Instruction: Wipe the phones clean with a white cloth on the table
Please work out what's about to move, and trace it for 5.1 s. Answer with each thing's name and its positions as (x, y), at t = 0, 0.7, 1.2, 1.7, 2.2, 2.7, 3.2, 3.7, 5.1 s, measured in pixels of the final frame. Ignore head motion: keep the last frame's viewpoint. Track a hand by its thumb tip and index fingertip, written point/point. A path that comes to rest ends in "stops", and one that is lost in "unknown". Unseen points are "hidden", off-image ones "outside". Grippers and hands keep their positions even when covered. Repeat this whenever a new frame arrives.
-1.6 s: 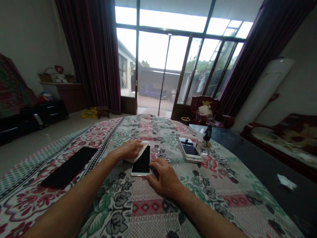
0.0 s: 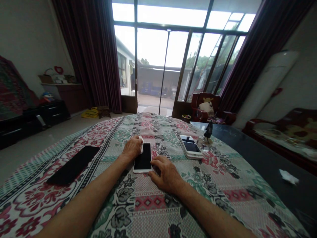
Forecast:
white smartphone: (143, 158) (143, 158) (143, 158) (143, 158) (143, 158) (142, 158) (144, 166) (145, 165) (148, 164)
white cloth: (141, 143) (143, 155) (142, 146) (146, 144) (150, 141) (154, 143) (160, 149) (160, 147) (176, 152)
left hand: (141, 143)/(142, 146) (147, 145)/(147, 146) (134, 140)/(137, 136) (133, 143)/(138, 138) (135, 146)/(140, 136) (136, 150)/(143, 138) (144, 155)/(151, 142) unknown
right hand: (151, 172)/(150, 165) (153, 168)/(151, 165) (139, 161)/(134, 159) (145, 157)/(137, 156) (148, 147)/(142, 146) (155, 153)/(148, 152) (158, 158)/(152, 151) (158, 153)/(154, 152) (155, 156)/(153, 155)

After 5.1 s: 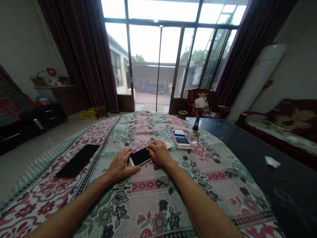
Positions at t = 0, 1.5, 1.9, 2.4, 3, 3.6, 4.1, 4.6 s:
white smartphone: (142, 156) (138, 154) (147, 150) (139, 154) (137, 154) stops
white cloth: (167, 145) (154, 154) (153, 154) (169, 149) (170, 151) (171, 151) (172, 150) hidden
right hand: (149, 149)/(147, 149) (134, 152)/(136, 153) (133, 153)/(134, 154) (151, 143)/(151, 144) (156, 141)/(155, 143) (156, 142)/(155, 143) stops

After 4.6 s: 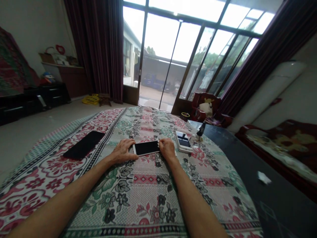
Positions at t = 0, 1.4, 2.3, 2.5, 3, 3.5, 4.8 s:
white cloth: hidden (161, 160) (150, 146) (151, 148) (156, 155) (163, 159) (172, 158)
left hand: (136, 156)/(136, 144) (131, 157)/(135, 143) (125, 154)/(136, 145) (125, 154)/(136, 144) (126, 154)/(136, 145) (126, 154)/(136, 145) (136, 157)/(135, 143)
right hand: (161, 141)/(159, 143) (144, 157)/(143, 154) (152, 147)/(149, 144) (154, 143)/(151, 144) (138, 150)/(134, 152) (146, 160)/(141, 160) (155, 153)/(153, 154)

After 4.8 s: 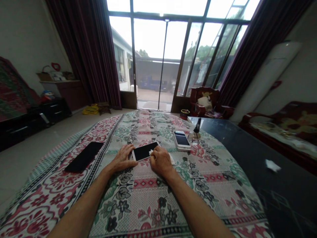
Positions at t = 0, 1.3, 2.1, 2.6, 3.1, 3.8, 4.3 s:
white smartphone: (146, 151) (146, 151) (141, 151) (143, 151) (144, 150) (142, 144) (140, 143)
white cloth: (170, 159) (161, 148) (174, 157) (162, 147) (176, 156) (156, 144) (150, 148)
left hand: (136, 162)/(134, 148) (134, 161)/(135, 146) (127, 159)/(131, 146) (137, 158)/(138, 144) (150, 158)/(151, 144) (144, 151)/(145, 139) (143, 150)/(143, 138)
right hand: (153, 156)/(151, 157) (163, 149)/(159, 147) (159, 150)/(155, 149) (163, 146)/(159, 145) (161, 149)/(157, 147) (159, 143)/(156, 140) (154, 146)/(149, 143)

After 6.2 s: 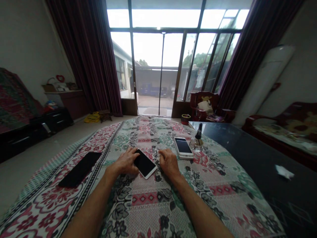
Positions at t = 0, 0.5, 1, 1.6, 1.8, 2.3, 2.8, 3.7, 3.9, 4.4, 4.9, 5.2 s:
white smartphone: (144, 163) (142, 162) (140, 155) (140, 153) (139, 153) (140, 154) (143, 156) (142, 157) (139, 156) (142, 158) (135, 153) (139, 151)
white cloth: (160, 154) (161, 155) (159, 151) (149, 152) (148, 155) (150, 155) (154, 152) (153, 151) (150, 154) (153, 154) (144, 181) (150, 187)
left hand: (136, 170)/(142, 155) (141, 171)/(146, 155) (142, 163)/(147, 150) (140, 161)/(144, 148) (140, 161)/(144, 148) (141, 163)/(145, 148) (144, 165)/(148, 150) (142, 165)/(147, 151) (140, 163)/(144, 150) (142, 165)/(147, 152) (139, 160)/(140, 149) (144, 156)/(140, 148)
right hand: (163, 155)/(157, 153) (162, 158)/(158, 153) (160, 152)/(157, 149) (152, 154)/(148, 151) (151, 154)/(148, 151) (153, 154)/(149, 152) (157, 151)/(154, 149) (156, 152)/(152, 151) (152, 154)/(149, 153) (156, 152)/(152, 151) (146, 164)/(145, 172) (146, 158)/(144, 160)

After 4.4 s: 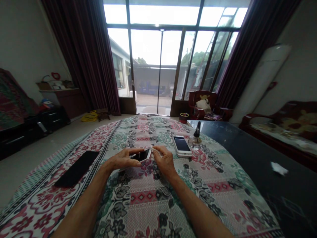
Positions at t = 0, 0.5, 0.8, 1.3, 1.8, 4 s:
white smartphone: (141, 156) (134, 151) (137, 150) (139, 157) (146, 154) (182, 144)
white cloth: (152, 152) (143, 179) (149, 185) stops
left hand: (140, 164)/(145, 150) (137, 158)/(139, 147) (143, 154)/(139, 146) (138, 152)/(139, 147) (144, 155)/(145, 149) (181, 143)/(179, 142)
right hand: (154, 151)/(151, 149) (144, 162)/(144, 170) (145, 157)/(143, 159) (147, 151)/(146, 150) (155, 148)/(153, 146) (189, 148)/(186, 145)

